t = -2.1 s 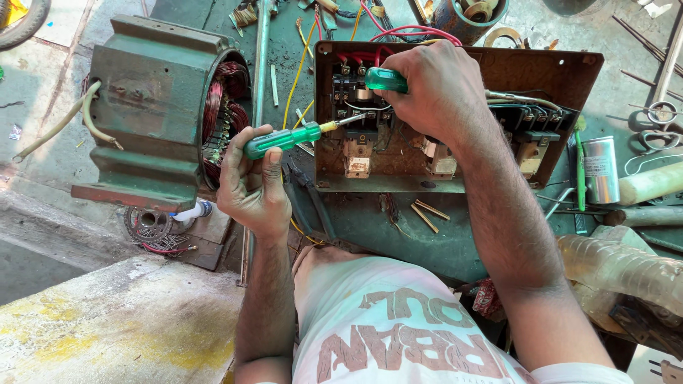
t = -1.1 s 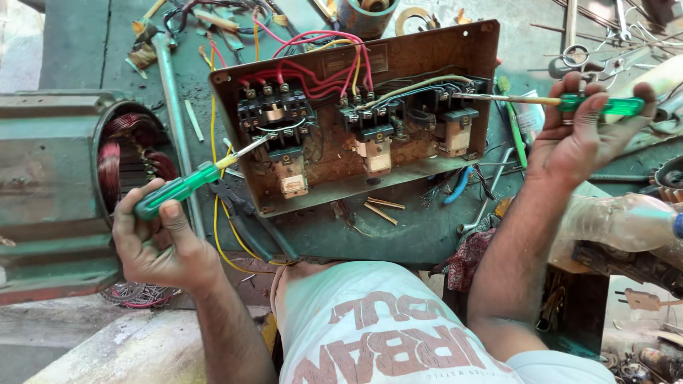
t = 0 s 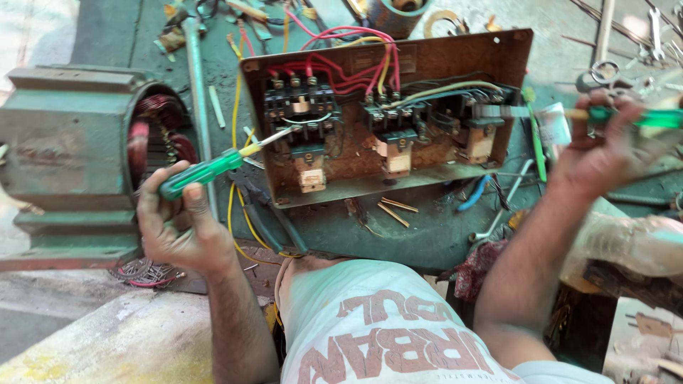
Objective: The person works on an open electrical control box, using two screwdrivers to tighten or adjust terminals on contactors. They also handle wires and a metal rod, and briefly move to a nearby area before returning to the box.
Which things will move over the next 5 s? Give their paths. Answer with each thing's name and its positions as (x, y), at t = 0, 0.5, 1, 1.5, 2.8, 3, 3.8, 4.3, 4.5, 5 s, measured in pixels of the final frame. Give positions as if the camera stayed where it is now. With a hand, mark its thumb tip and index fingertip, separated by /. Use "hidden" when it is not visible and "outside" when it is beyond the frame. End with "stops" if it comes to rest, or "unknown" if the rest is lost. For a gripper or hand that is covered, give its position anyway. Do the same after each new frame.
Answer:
short green-handled screwdriver: (224, 163) (238, 160) (219, 191) (217, 190) (218, 190) (218, 189) (225, 200) (242, 222) stops
long green-handled screwdriver with yellow sleeve: (585, 114) (378, 111) (324, 85) (309, 82) (315, 81) (315, 81) (326, 80) (328, 78) (327, 80) (366, 120)
left hand: (194, 180)/(161, 170) (208, 183)/(175, 170) (195, 221)/(155, 212) (193, 221)/(154, 212) (196, 219)/(158, 210) (195, 218)/(160, 209) (197, 223)/(162, 209) (221, 231)/(192, 209) (220, 233)/(191, 212) (221, 232)/(200, 205)
right hand: (641, 108)/(671, 101) (362, 123)/(372, 99) (335, 92)/(325, 80) (299, 98)/(329, 85) (297, 99)/(332, 88) (300, 99)/(330, 89) (326, 92)/(329, 77) (327, 89)/(336, 81) (325, 91)/(331, 81) (346, 137)/(353, 106)

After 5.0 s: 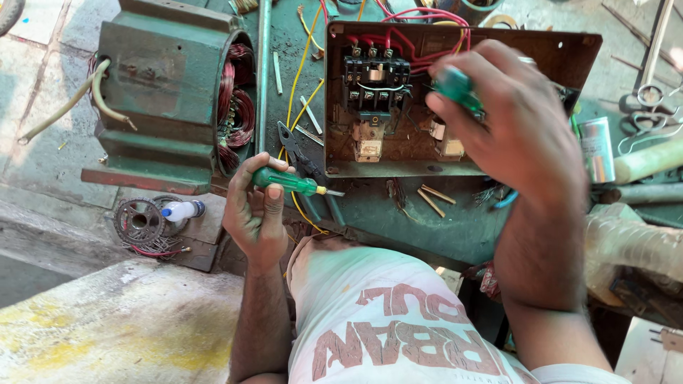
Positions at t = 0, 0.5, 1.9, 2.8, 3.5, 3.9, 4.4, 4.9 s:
short green-handled screwdriver: (298, 183) (281, 193) hidden hidden hidden hidden hidden hidden
long green-handled screwdriver with yellow sleeve: (454, 87) (508, 197) (399, 195) (393, 193) (395, 190) (391, 198) (370, 209) (367, 210)
left hand: (279, 186)/(261, 157) (279, 165)/(284, 156) (283, 128)/(288, 125) (269, 127)/(277, 121) (263, 126)/(268, 117) (247, 118)/(258, 103) (228, 93)/(240, 73) (236, 96)/(249, 73)
right hand: (429, 102)/(442, 73) (495, 221)/(517, 198) (411, 229)/(402, 197) (403, 229)/(398, 195) (404, 221)/(399, 194) (397, 227)/(395, 204) (365, 241)/(372, 216) (358, 241)/(371, 214)

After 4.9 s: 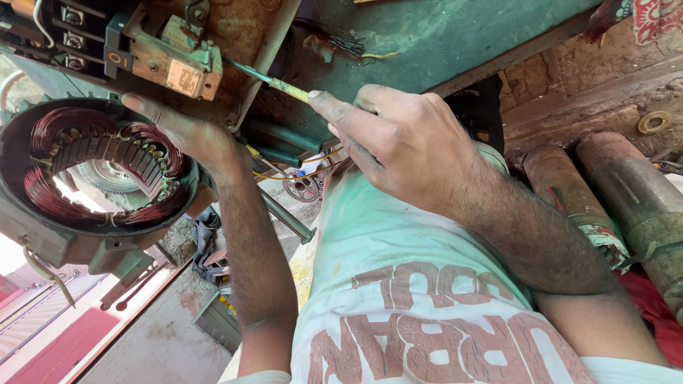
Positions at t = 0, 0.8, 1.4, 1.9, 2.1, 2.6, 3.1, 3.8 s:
long green-handled screwdriver with yellow sleeve: (308, 97) (306, 95) outside outside outside outside outside outside
left hand: (136, 110)/(137, 62) (142, 110)/(147, 67) (158, 104)/(184, 62) (197, 153)/(185, 140) (190, 183)/(196, 153) (200, 201)/(209, 164) (196, 169)/(213, 126) (199, 186)/(212, 136)
right hand: (340, 141)/(317, 96) (337, 136)/(315, 97) (482, 3)/outside outside outside outside outside outside

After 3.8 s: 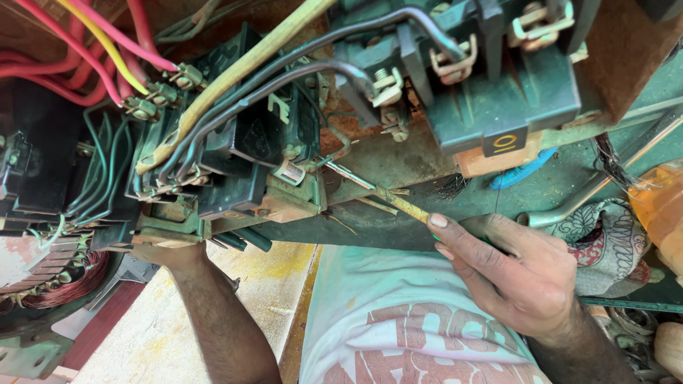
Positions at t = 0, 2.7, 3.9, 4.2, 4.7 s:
long green-handled screwdriver with yellow sleeve: (427, 218) (517, 226) (449, 201) stops
left hand: (107, 230)/(130, 174) (193, 138)/(192, 121) (144, 179)/(178, 142) stops
right hand: (446, 248)/(439, 215) (522, 258)/(538, 224) (454, 226)/(462, 196) stops

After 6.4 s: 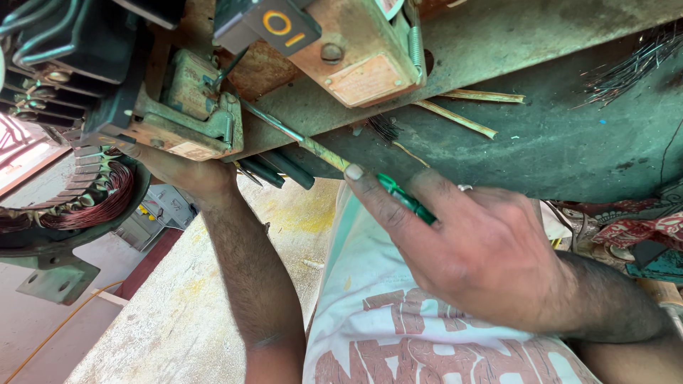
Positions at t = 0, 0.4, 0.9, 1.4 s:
long green-handled screwdriver with yellow sleeve: (350, 170) (356, 169) (359, 168) (364, 165)
left hand: (135, 152)/(110, 112) (129, 154)/(127, 98) (130, 154)/(114, 112) (133, 133)/(135, 100)
right hand: (411, 226)/(361, 179) (408, 214)/(365, 176) (410, 211)/(366, 176) (403, 206)/(370, 172)

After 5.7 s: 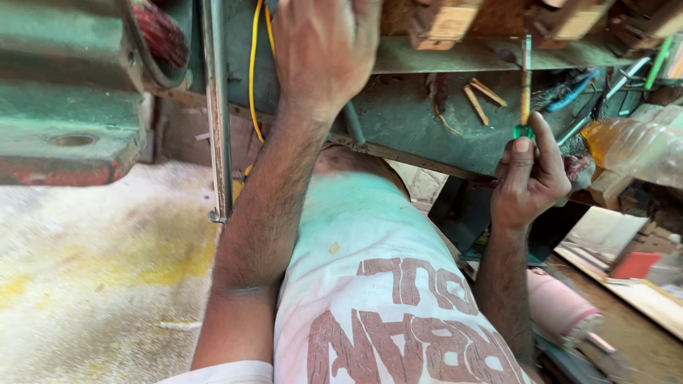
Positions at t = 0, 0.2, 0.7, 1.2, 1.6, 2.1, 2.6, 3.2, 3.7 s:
short green-handled screwdriver: hidden hidden hidden hidden hidden hidden hidden (398, 149) (501, 186)
long green-handled screwdriver with yellow sleeve: (524, 123) (517, 120) (510, 127) (508, 128) (505, 127) (507, 126) (506, 126) (480, 166) (494, 167)
left hand: outside outside outside outside outside outside outside (446, 154)/(418, 138) (536, 279)/(525, 264)
right hand: (522, 139)/(537, 115) (517, 136)/(529, 112) (506, 144)/(520, 117) (504, 143)/(519, 115) (503, 143)/(517, 115) (502, 141)/(517, 111) (502, 142)/(517, 113) (478, 186)/(495, 161) (474, 174)/(449, 172)

